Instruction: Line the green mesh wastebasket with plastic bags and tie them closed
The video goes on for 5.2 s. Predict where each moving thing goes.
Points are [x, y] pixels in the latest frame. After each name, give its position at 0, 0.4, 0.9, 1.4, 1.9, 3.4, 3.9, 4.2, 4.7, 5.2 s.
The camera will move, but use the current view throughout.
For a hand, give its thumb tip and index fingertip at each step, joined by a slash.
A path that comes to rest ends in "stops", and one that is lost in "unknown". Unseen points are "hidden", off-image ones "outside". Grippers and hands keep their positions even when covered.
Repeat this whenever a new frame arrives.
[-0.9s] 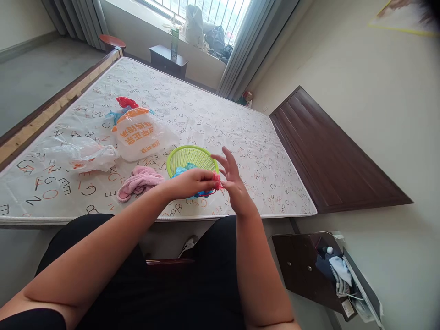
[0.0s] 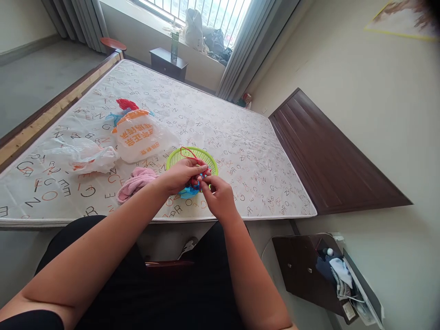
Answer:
blue bag with red drawstring: [190, 188] [193, 186] [196, 191] [195, 189] [193, 183] [198, 166] [145, 141] [141, 157] [137, 172] [137, 172]
pink cloth: [138, 183] [138, 183] [138, 183] [138, 183] [138, 183] [138, 183] [138, 183] [138, 183] [167, 188] hidden
left hand: [212, 167]/[207, 171] [211, 188]/[207, 190] [214, 183]/[216, 187] [209, 188]/[210, 192] [191, 182]/[190, 184] [200, 181]/[200, 156] [119, 117]/[124, 121] unknown
right hand: [205, 182]/[202, 184] [216, 177]/[216, 171] [218, 170]/[211, 173] [235, 167]/[233, 167] [246, 177]/[246, 176] [213, 169]/[217, 163] [201, 185]/[203, 176] [204, 191]/[203, 188] [206, 205]/[204, 204] [203, 207]/[199, 205]

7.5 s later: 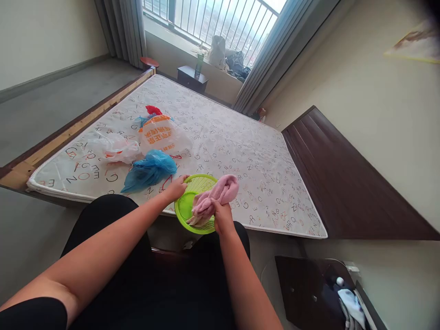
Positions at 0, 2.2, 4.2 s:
green mesh wastebasket: [197, 204] [206, 210] [208, 215]
left hand: [187, 186]/[193, 180] [191, 190]/[199, 184] [194, 193]/[201, 185]

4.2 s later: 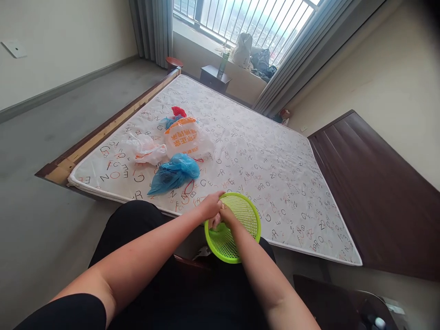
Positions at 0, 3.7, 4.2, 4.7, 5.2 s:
green mesh wastebasket: [234, 227] [237, 211] [255, 216] stops
pink cloth: [215, 219] [192, 196] stops
white plastic bag with orange print: [144, 149] [144, 149] [144, 149] [142, 145] [245, 152]
left hand: [218, 202]/[225, 193] [218, 188]/[214, 187] [164, 151]/[152, 145] [158, 148]/[158, 145] [234, 167]/[233, 168]
right hand: [213, 207]/[211, 206] [250, 209]/[246, 206] [277, 244]/[274, 242] [273, 242]/[269, 240] [285, 239]/[280, 235]

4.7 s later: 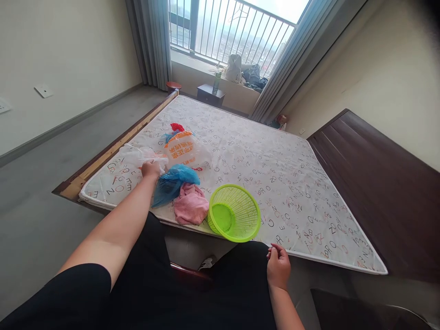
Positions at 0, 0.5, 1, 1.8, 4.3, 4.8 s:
white plastic bag with orange print: [143, 159] [225, 157] [267, 221] [256, 215] [235, 215] [238, 217]
left hand: [158, 161]/[158, 158] [219, 172]/[220, 173] [255, 233]/[258, 216] [231, 200]/[231, 194] [232, 195]/[225, 187] [226, 207]/[230, 198]
right hand: [273, 246]/[271, 245] [281, 240]/[276, 237] [267, 223]/[266, 214] [293, 237]/[305, 234] [236, 226]/[239, 227] unknown

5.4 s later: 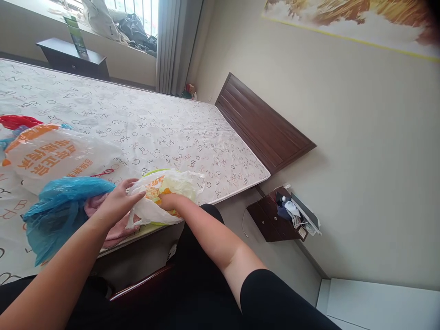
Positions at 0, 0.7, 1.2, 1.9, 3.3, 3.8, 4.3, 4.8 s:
green mesh wastebasket: [161, 192] [161, 192] [161, 192] [161, 192] [161, 192] [161, 192] [162, 199] [163, 213]
white plastic bag with orange print: [164, 195] [166, 196] [165, 194] [163, 193] [163, 194] [164, 194] [160, 205] [169, 209]
right hand: [153, 209]/[157, 197] [193, 193]/[200, 181] [204, 191]/[207, 182] [188, 210]/[184, 210] [193, 204]/[190, 203] [188, 192]/[196, 179] [189, 200]/[189, 198] [194, 184]/[192, 183]

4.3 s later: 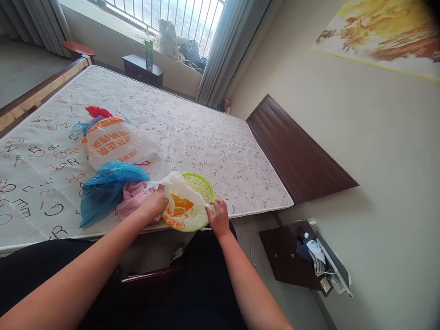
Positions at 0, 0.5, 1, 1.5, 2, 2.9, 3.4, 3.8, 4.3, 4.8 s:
green mesh wastebasket: [192, 200] [191, 213] [188, 218] [188, 216] [187, 216] [194, 210] [191, 205] [193, 198] [190, 197] [200, 198]
white plastic bag with orange print: [183, 204] [190, 210] [189, 214] [189, 214] [187, 213] [199, 210] [199, 208] [196, 199] [192, 198] [196, 197]
left hand: [163, 201]/[164, 192] [168, 206]/[172, 193] [168, 207]/[179, 185] [167, 206]/[177, 190] [164, 204]/[171, 197] [178, 208]/[174, 191] [178, 209]/[176, 192] [175, 204]/[175, 192] [168, 197]/[169, 194] [174, 193]/[163, 181]
right hand: [210, 206]/[210, 205] [217, 192]/[215, 190] [211, 183]/[211, 189] [211, 188]/[210, 190] [210, 196]/[212, 199] [176, 214]/[182, 199] [179, 213]/[183, 199] unknown

